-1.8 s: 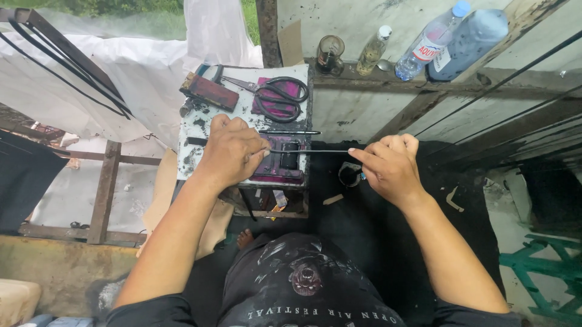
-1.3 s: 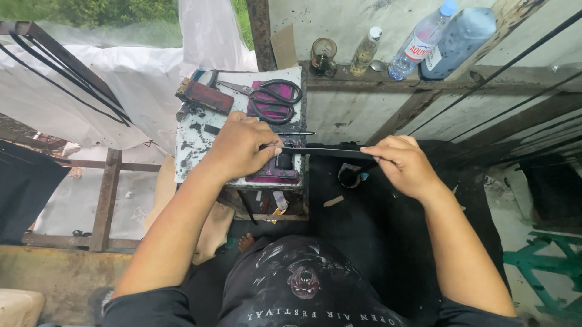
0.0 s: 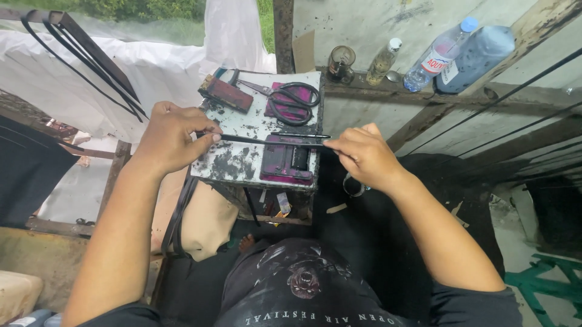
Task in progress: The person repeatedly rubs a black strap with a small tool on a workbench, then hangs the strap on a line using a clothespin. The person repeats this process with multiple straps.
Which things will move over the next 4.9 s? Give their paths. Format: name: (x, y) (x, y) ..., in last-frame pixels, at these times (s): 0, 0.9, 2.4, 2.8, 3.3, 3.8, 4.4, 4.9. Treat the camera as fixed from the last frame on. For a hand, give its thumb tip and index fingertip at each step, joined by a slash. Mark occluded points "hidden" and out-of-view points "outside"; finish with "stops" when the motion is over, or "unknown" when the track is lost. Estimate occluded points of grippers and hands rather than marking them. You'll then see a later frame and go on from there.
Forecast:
black strap: (268, 142) (251, 150) (343, 158) (353, 161) (357, 163) (382, 163) (382, 141) (369, 145)
left hand: (215, 139)/(218, 136) (197, 149)/(199, 144) (289, 151)/(291, 152) (299, 153)/(300, 154) (301, 153)/(302, 155) (315, 153)/(321, 156) (304, 146)/(307, 145) (297, 148)/(301, 147)
right hand: (338, 149)/(328, 147) (313, 154)/(305, 151) (402, 163)/(397, 164) (413, 167)/(407, 167) (420, 171)/(413, 170) (452, 177)/(441, 172) (444, 157)/(430, 160) (429, 156)/(413, 158)

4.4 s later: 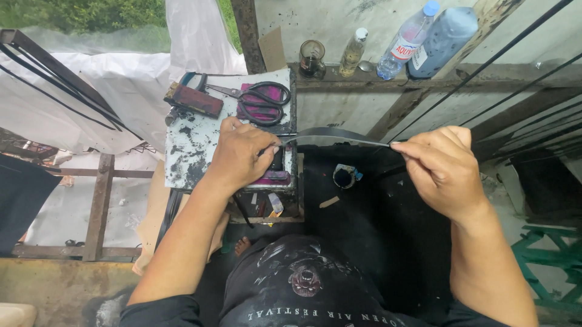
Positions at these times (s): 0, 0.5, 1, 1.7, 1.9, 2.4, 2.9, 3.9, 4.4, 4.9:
black strap: (350, 135) (339, 140) (372, 135) (461, 225) (498, 256) (555, 308) outside outside outside outside
left hand: (275, 147)/(278, 146) (270, 150)/(273, 148) (289, 149)/(290, 152) (409, 157)/(403, 156) (464, 182)/(458, 182) outside (512, 172)/(523, 171) outside unknown
right hand: (410, 146)/(396, 150) (397, 146)/(381, 149) (424, 165)/(418, 148) (482, 231)/(462, 221) (509, 249)/(489, 234) (560, 294)/(561, 269) outside outside unknown

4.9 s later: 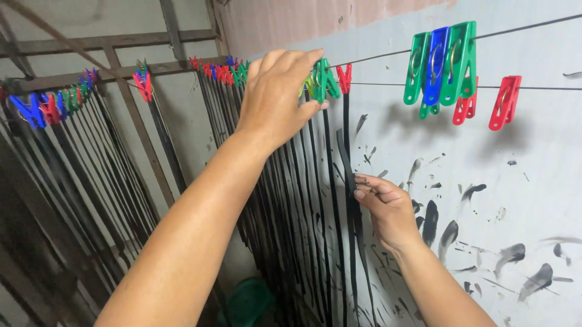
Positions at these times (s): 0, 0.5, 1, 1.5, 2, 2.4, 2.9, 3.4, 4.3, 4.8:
black strap: (356, 213) (350, 206) (341, 195) (351, 195) (348, 191) (337, 191) (319, 190) (301, 197) (295, 196) (296, 196)
yellow-green clothespin: (307, 84) (307, 84) (306, 76) (303, 79) (303, 83) (302, 76) (273, 77) stops
left hand: (322, 106)/(321, 54) (324, 92)/(291, 59) (289, 92)/(300, 64) (268, 67)/(279, 82) (265, 59)/(276, 81) (280, 70)/(313, 51) (294, 61)/(295, 55) (270, 66)/(271, 61) (266, 67)/(265, 60) (262, 64)/(261, 57)
right hand: (358, 194)/(359, 178) (353, 179)/(353, 165) (344, 160)/(341, 147) (344, 155)/(340, 143) (338, 148)/(335, 137) (331, 150)/(326, 137) (323, 157)/(314, 150) (314, 197)/(302, 194) (313, 208)/(299, 205) (313, 208)/(298, 206)

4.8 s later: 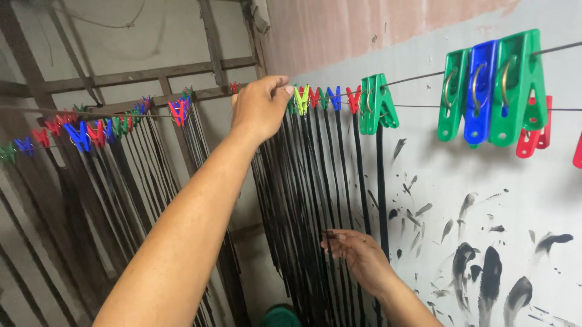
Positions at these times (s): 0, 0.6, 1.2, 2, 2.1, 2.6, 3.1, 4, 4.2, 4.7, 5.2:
left hand: (289, 87)/(289, 80) (286, 84)/(291, 81) (288, 83)/(296, 82) (278, 99)/(284, 95) (277, 106)/(283, 101) (277, 182)/(277, 165) (300, 324)/(308, 304) outside outside unknown
right hand: (342, 236)/(326, 233) (344, 237)/(328, 233) (348, 237)/(329, 235) (346, 239)/(328, 240) (346, 238)/(328, 241) (343, 240)/(324, 244) (345, 240)/(332, 235) outside outside outside unknown

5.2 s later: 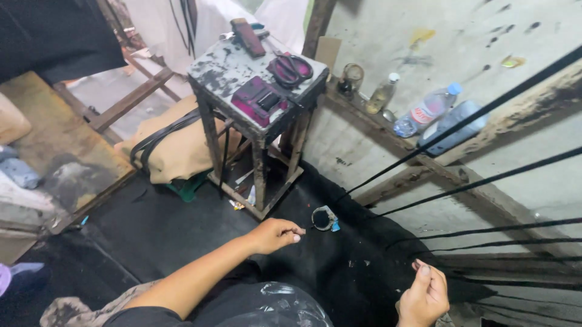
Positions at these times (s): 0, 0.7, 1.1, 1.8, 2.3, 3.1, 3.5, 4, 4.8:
black strap: hidden hidden (180, 125) (166, 111) (149, 109) (181, 110) (191, 130) (134, 130) (215, 129)
left hand: (298, 238)/(304, 233) (172, 166)/(169, 163) (155, 142)/(151, 138) (150, 126)/(158, 132) (140, 115)/(152, 115) (140, 25)/(158, 28) (155, 36)/(156, 36) outside (185, 120)/(196, 114)
right hand: (427, 265)/(417, 263) (290, 199)/(289, 202) (235, 203)/(237, 206) (187, 164)/(188, 168) (133, 134)/(138, 131) (209, 203)/(210, 203) (227, 209)/(232, 209) (264, 213)/(267, 211) (238, 152)/(240, 147)

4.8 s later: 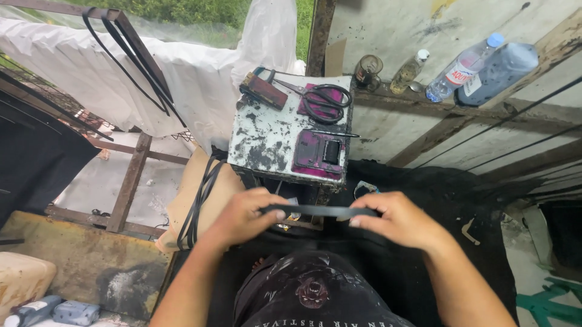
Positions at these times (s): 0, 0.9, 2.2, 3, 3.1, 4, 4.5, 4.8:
black strap: (316, 211) (289, 137) (283, 118) (287, 141) (293, 142) (343, 150) (361, 152) (362, 153)
left hand: (282, 217)/(288, 205) (244, 131)/(246, 128) (249, 109)/(249, 110) (242, 136)/(243, 133) (248, 136)/(249, 135) (300, 141)/(299, 142) (320, 144)/(321, 145) (329, 145)/(328, 147)
right hand: (354, 222)/(351, 215) (346, 156)/(342, 150) (329, 144)/(327, 140) (342, 147)/(337, 148) (347, 148)/(342, 149) (397, 159)/(393, 160) (419, 161)/(415, 162) (424, 162)/(419, 162)

